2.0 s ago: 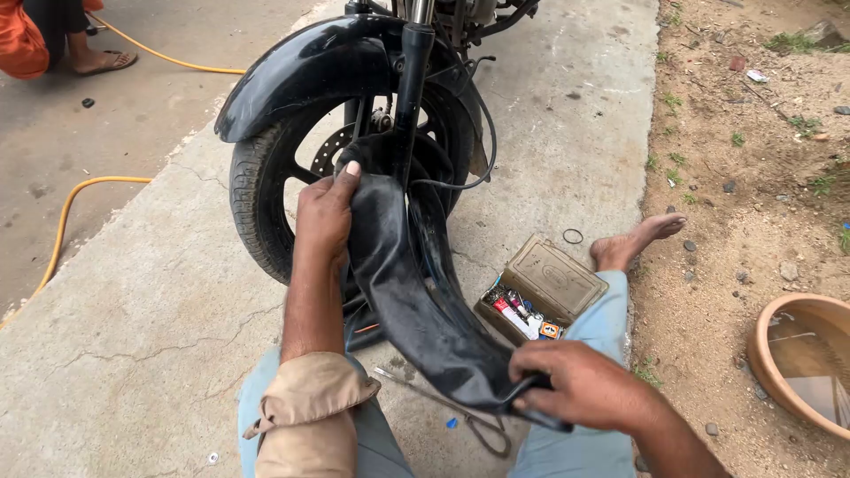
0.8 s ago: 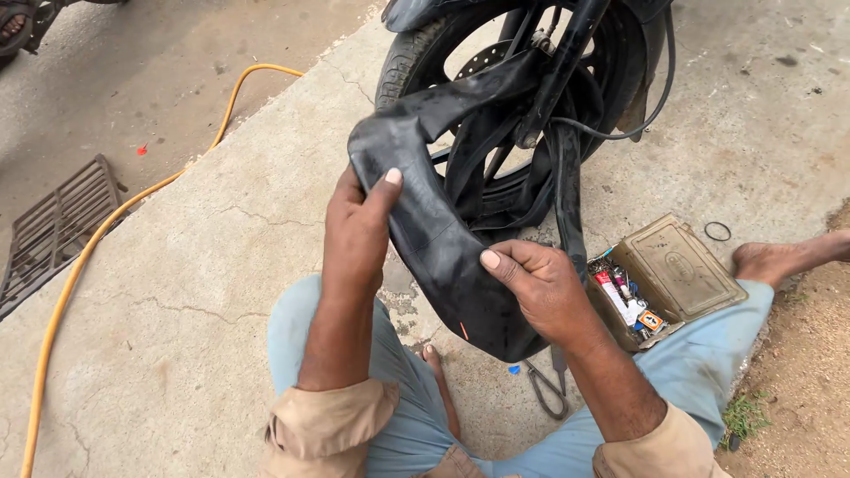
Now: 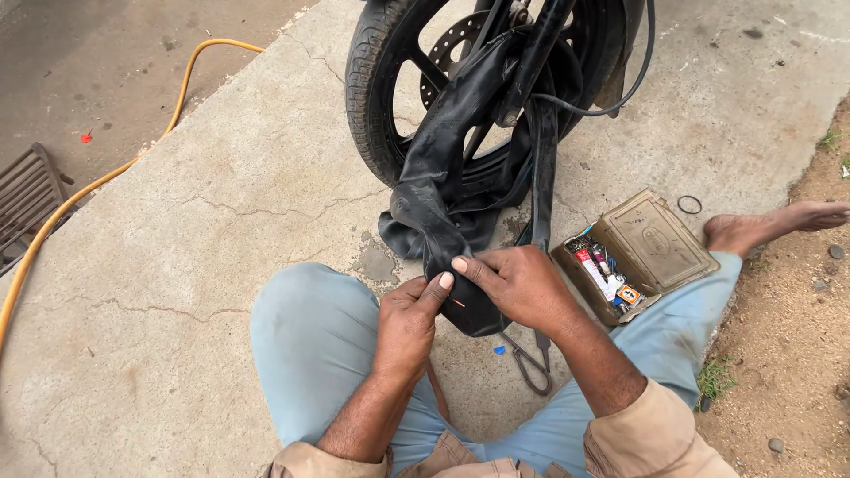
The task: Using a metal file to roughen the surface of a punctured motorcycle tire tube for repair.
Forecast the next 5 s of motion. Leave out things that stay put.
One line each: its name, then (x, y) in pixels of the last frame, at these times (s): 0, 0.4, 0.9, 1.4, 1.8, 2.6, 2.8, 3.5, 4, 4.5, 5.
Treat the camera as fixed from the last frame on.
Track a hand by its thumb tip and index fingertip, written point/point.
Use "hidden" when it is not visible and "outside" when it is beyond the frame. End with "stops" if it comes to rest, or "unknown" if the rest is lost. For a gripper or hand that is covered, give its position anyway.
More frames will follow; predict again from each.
black rubber inner tube: (436, 219) (429, 236) (456, 235) (444, 215) (439, 207) (453, 202) stops
long flat metal file: (542, 340) (542, 340) (542, 340) (542, 340) (542, 340) (542, 340) (542, 340) (542, 340) (527, 309) (529, 320) (636, 281)
small orange matchstick: (458, 303) (470, 363) (441, 349) (449, 249) (473, 254) hidden hidden hidden (465, 345) hidden hidden
left hand: (446, 277)/(458, 282) (447, 340)/(464, 338) (414, 320)/(447, 327) (404, 228)/(430, 229) (435, 242)/(456, 244) (451, 242)/(474, 247) (457, 241)/(467, 255) (465, 255)/(473, 269) (447, 245)/(466, 248) (453, 245)/(474, 257) (477, 257)/(485, 251)
right hand: (458, 269)/(476, 274) (493, 301)/(478, 304) (450, 269)/(447, 275) (497, 308)/(491, 295) (514, 280)/(504, 253) (517, 312)/(525, 308) (537, 296)/(530, 307) (478, 193)/(490, 171) (527, 326)/(533, 325) (522, 332)/(539, 332) (625, 337)/(613, 349)

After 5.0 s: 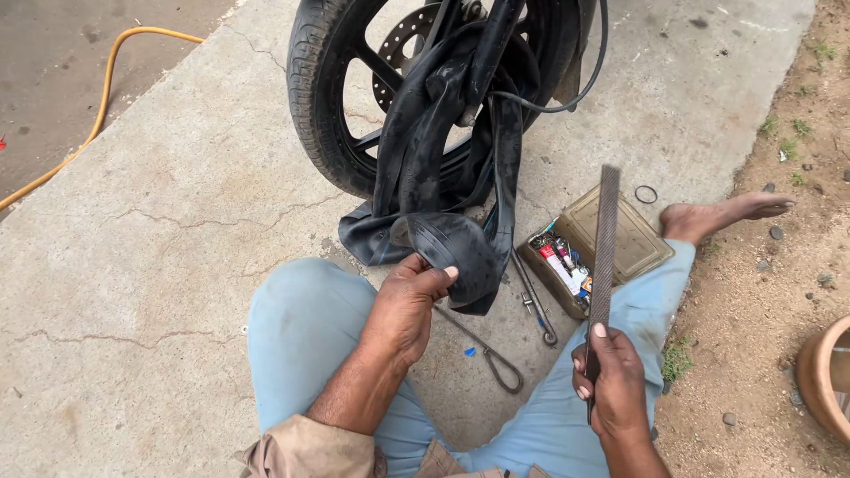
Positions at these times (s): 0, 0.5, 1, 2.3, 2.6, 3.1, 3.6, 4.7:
black rubber inner tube: (422, 199) (418, 207) (424, 207) (432, 201) (438, 209) (442, 216) (438, 220) (437, 204)
long flat metal file: (603, 272) (497, 312) (477, 180) (590, 254) (659, 279) (647, 388) (612, 373) (602, 356)
left hand: (448, 259)/(456, 252) (449, 297)/(445, 268) (467, 301)/(468, 285) (449, 298)/(447, 268) (439, 306)/(439, 273) (440, 305)/(439, 276) (449, 310)/(449, 277) (461, 292)/(470, 283)
right hand: (595, 327)/(585, 340) (544, 406)/(540, 369) (503, 303)/(507, 266) (592, 328)/(550, 366) (664, 363)/(665, 383) (699, 456)/outside (665, 411)/(669, 432) (407, 296)/(386, 245)

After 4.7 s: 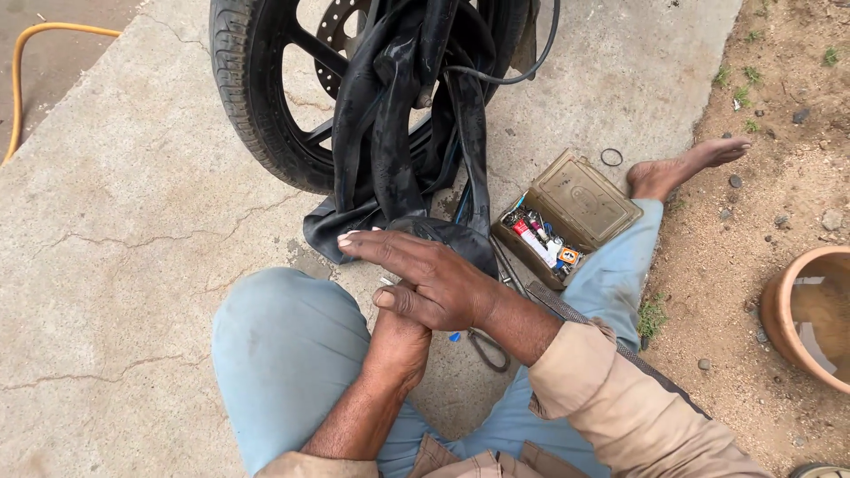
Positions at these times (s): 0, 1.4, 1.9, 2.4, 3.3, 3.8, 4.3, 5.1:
black rubber inner tube: (401, 193) (387, 209) (386, 203) (380, 204) (375, 203) (378, 202) (389, 204) (396, 205)
long flat metal file: (614, 345) (614, 345) (571, 341) (537, 335) (433, 319) (447, 313) (460, 295) (475, 260)
left hand: (436, 284)/(445, 272) (438, 313)/(449, 283) (437, 312)/(448, 283) (431, 305)/(442, 281) (423, 306)/(432, 280) (427, 308)/(434, 281) (435, 303)/(433, 272) (446, 300)/(449, 275)
right hand: (376, 301)/(349, 247) (599, 266)/(625, 254) (651, 327)/(655, 303) unknown

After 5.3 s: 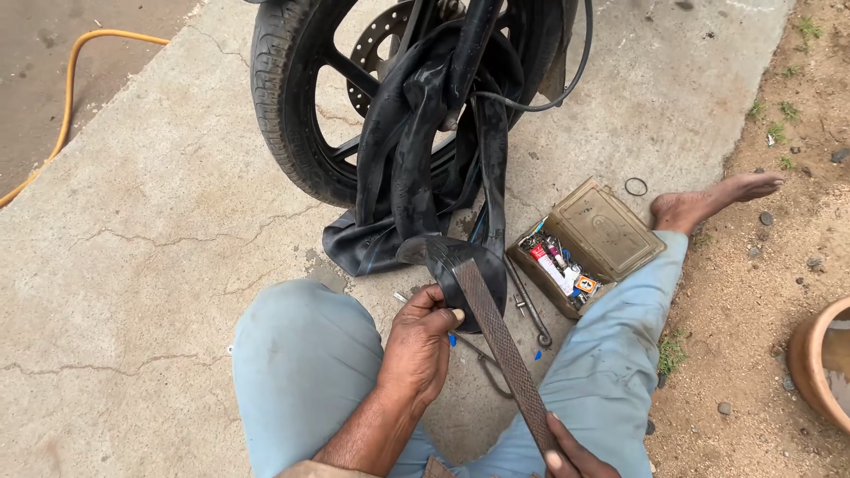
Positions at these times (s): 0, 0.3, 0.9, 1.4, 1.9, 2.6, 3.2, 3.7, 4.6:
black rubber inner tube: (418, 212) (411, 224) (396, 198) (396, 203) (391, 211) (399, 209) (405, 203) (401, 207) (412, 219)
long flat metal file: (507, 358) (485, 214) (102, 466) (197, 214) (419, 311) (500, 359) (492, 350) (494, 330) (467, 203)
left hand: (458, 315)/(461, 291) (456, 316)/(460, 291) (440, 314)/(441, 294) (436, 314)/(436, 287) (431, 317)/(431, 284) (439, 308)/(444, 283) (447, 300)/(453, 274) (443, 305)/(447, 275) (455, 319)/(466, 294)
right hand: (546, 438)/(546, 409) (502, 312)/(510, 272) (375, 302)/(396, 268) (387, 207)/(418, 203) (528, 385)/(527, 356) (551, 429)/(551, 448) (542, 426)/(538, 446) (546, 406)/(539, 422) (495, 319)/(490, 342)

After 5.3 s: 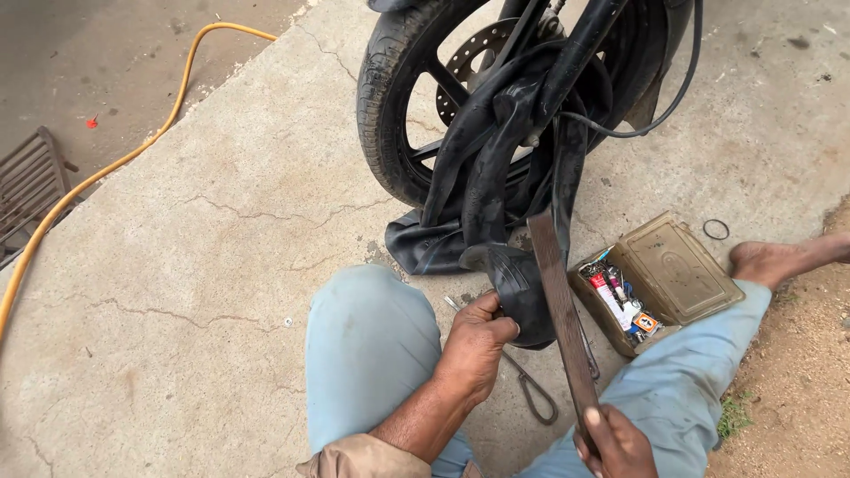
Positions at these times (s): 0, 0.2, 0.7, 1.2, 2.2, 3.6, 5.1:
long flat metal file: (564, 323) (562, 353) (552, 367) (564, 377) (560, 274) (550, 363) (555, 260)
right hand: (585, 402)/(574, 414) (579, 419)/(569, 431) (577, 441)/(570, 462) (596, 457)/(586, 474) (581, 368)/(571, 387) (577, 443)/(569, 465) (571, 356)/(557, 372)

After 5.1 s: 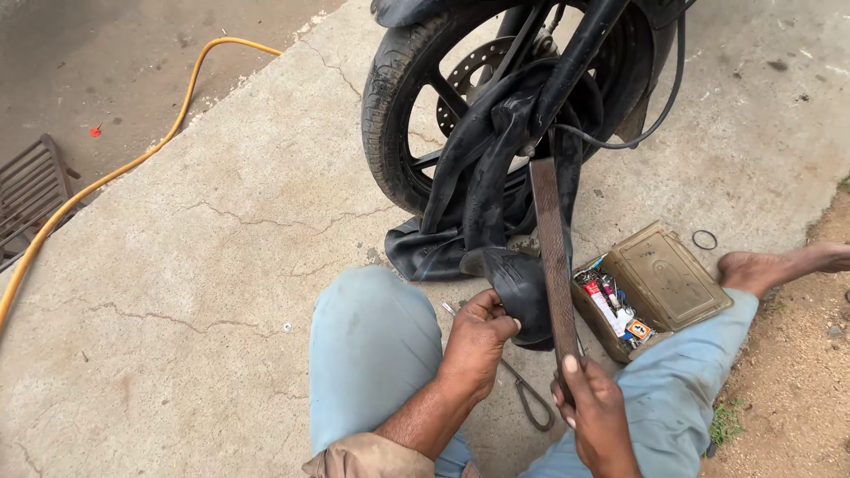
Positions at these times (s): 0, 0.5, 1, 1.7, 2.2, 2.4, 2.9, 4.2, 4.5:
black rubber inner tube: (485, 223) (488, 220) (496, 218) (495, 210) (497, 222) (488, 220) (492, 225) (490, 220) (481, 219)
long flat metal file: (555, 266) (558, 225) (533, 251) (562, 199) (542, 229) (564, 292) (556, 233) (570, 323) (549, 289)
left hand: (521, 321)/(527, 300) (525, 322)/(534, 304) (525, 313)/(535, 294) (527, 314)/(538, 297) (528, 323)/(540, 311) (517, 317)/(528, 295) (528, 321)/(535, 305) (519, 319)/(525, 296) (527, 323)/(536, 310)
right hand: (571, 361)/(557, 376) (566, 332)/(553, 353) (549, 353)/(538, 371) (570, 323)/(559, 343) (555, 339)/(545, 359) (591, 386)/(581, 406) (574, 348)/(560, 366) (599, 415)/(588, 428) (562, 376)/(552, 397)

